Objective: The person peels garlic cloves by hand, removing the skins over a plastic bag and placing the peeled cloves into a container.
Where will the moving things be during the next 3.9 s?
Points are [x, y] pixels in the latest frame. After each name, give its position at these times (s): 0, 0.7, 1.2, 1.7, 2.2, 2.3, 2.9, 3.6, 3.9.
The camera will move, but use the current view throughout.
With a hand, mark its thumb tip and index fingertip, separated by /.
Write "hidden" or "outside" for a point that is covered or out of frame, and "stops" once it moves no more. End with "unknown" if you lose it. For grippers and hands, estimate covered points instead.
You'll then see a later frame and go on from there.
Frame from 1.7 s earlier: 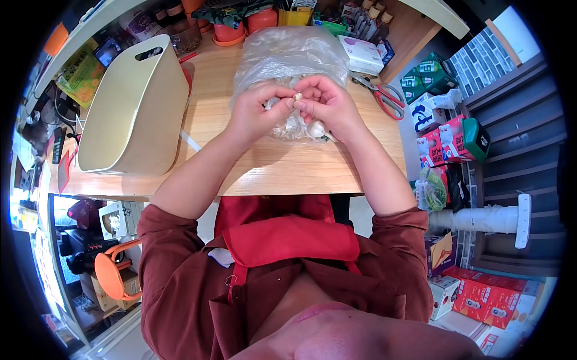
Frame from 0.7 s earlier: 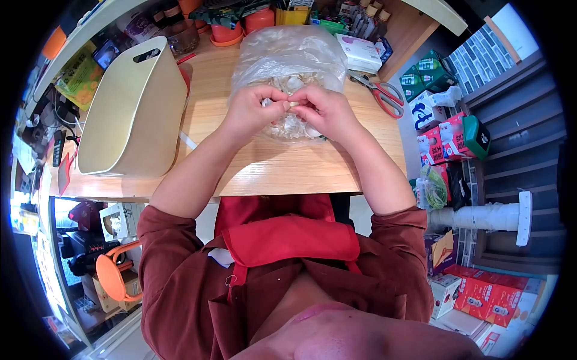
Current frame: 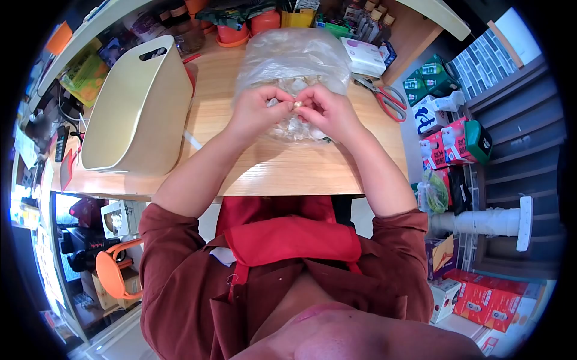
small garlic clove: [298, 104] [300, 101] [302, 96] [302, 97] [300, 101] [300, 98] [304, 93] [295, 102] [294, 103]
left hand: [291, 104]/[291, 103] [278, 91]/[279, 87] [297, 107]/[293, 91] [290, 105]/[288, 101] [291, 110]/[289, 105] [289, 109]/[287, 104] [277, 94]/[275, 87] [296, 100]/[292, 97] [297, 103]/[294, 98]
right hand: [299, 110]/[301, 102] [302, 103]/[299, 96] [306, 98]/[303, 91] [304, 98]/[301, 91] [302, 103]/[300, 94] [302, 104]/[301, 90] [304, 102]/[306, 84] [297, 108]/[300, 96] [297, 108]/[300, 98]

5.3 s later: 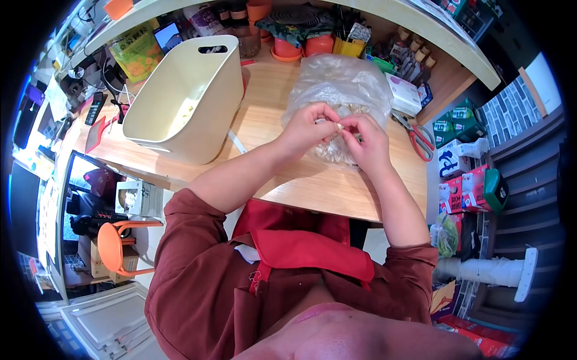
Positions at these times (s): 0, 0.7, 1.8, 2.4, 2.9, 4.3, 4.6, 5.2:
small garlic clove: [339, 126] [338, 126] [358, 125] hidden hidden hidden hidden hidden
partial garlic bulb: hidden hidden hidden [336, 113] [335, 119] [339, 128] stops
left hand: [337, 126]/[338, 121] [335, 126]/[336, 122] [336, 121]/[337, 112] [339, 120]/[339, 108] [341, 126]/[335, 112] [336, 118]/[332, 118] [338, 121]/[333, 121] [342, 122]/[337, 125]
right hand: [342, 131]/[345, 124] [341, 131]/[344, 122] [363, 118]/[354, 112] [356, 118]/[352, 121] [341, 127]/[347, 122] [339, 135]/[339, 134] [339, 137]/[337, 137] [339, 132]/[342, 135]

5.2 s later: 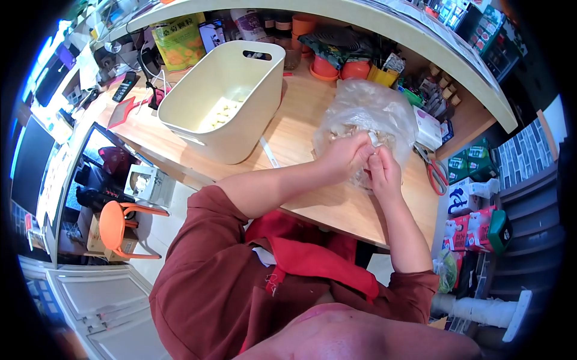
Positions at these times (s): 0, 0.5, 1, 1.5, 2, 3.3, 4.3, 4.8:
right hand: [367, 156]/[369, 159] [360, 163]/[368, 158] [357, 172]/[367, 168] [370, 153]/[379, 143] [379, 149]/[377, 138] [382, 150]/[373, 146] stops

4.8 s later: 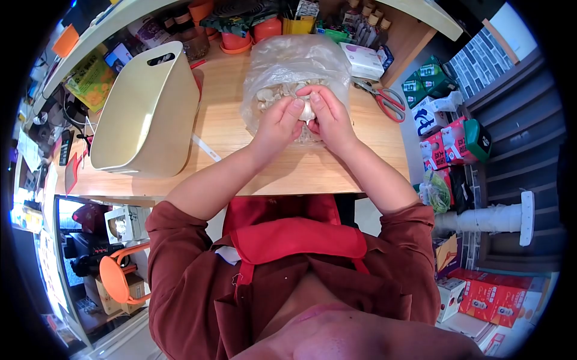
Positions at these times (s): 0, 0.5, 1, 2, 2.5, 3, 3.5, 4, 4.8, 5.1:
partial garlic bulb: [307, 111] [301, 109] [300, 104] [298, 116] [294, 111] [287, 115] [282, 115] [278, 124] hidden hidden
left hand: [300, 101]/[306, 111] [300, 97]/[300, 107] [289, 92]/[294, 100] [292, 98]/[294, 102] [290, 96]/[294, 106] [288, 95]/[293, 105] [283, 91]/[289, 98] [295, 100]/[300, 105] [291, 95]/[293, 94] [300, 107]/[300, 93]
right hand: [313, 95]/[301, 98] [302, 97]/[299, 90] [292, 110]/[302, 106] [299, 107]/[301, 119] [306, 105]/[301, 103] [321, 92]/[313, 89] [321, 92]/[319, 85] [304, 111]/[309, 96] [317, 96]/[307, 86] [312, 100]/[301, 94]

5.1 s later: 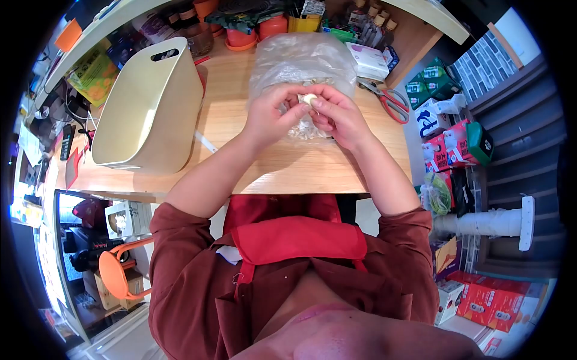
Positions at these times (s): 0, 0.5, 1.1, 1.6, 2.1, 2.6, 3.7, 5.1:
left hand: [305, 106]/[305, 92] [303, 101]/[299, 102] [301, 98]/[304, 115] [298, 94]/[304, 111] [297, 93]/[306, 107] [295, 94]/[304, 107] [298, 102]/[295, 106] [289, 90]/[294, 98]
right hand: [317, 99]/[306, 93] [305, 104]/[308, 96] [307, 105]/[308, 102] [310, 98]/[305, 101] [313, 94]/[303, 100] [313, 94]/[304, 98] [319, 103]/[312, 93] [311, 100]/[306, 89]

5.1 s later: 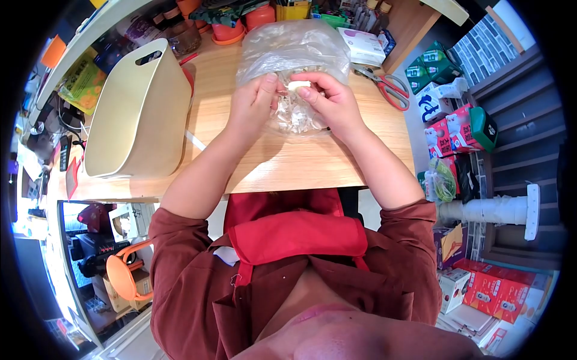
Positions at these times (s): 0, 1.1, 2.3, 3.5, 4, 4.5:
large garlic clove: [298, 85] [297, 95] [318, 87] [312, 103] hidden hidden
left hand: [276, 82]/[283, 90] [288, 88]/[292, 102] [283, 87]/[281, 85] [285, 82]/[290, 88] [293, 93]/[294, 84] [290, 93]/[295, 82]
right hand: [299, 92]/[294, 80] [302, 92]/[292, 87] [320, 80]/[309, 73] [289, 108]/[294, 86] [299, 95]/[299, 84] [301, 93]/[298, 89]

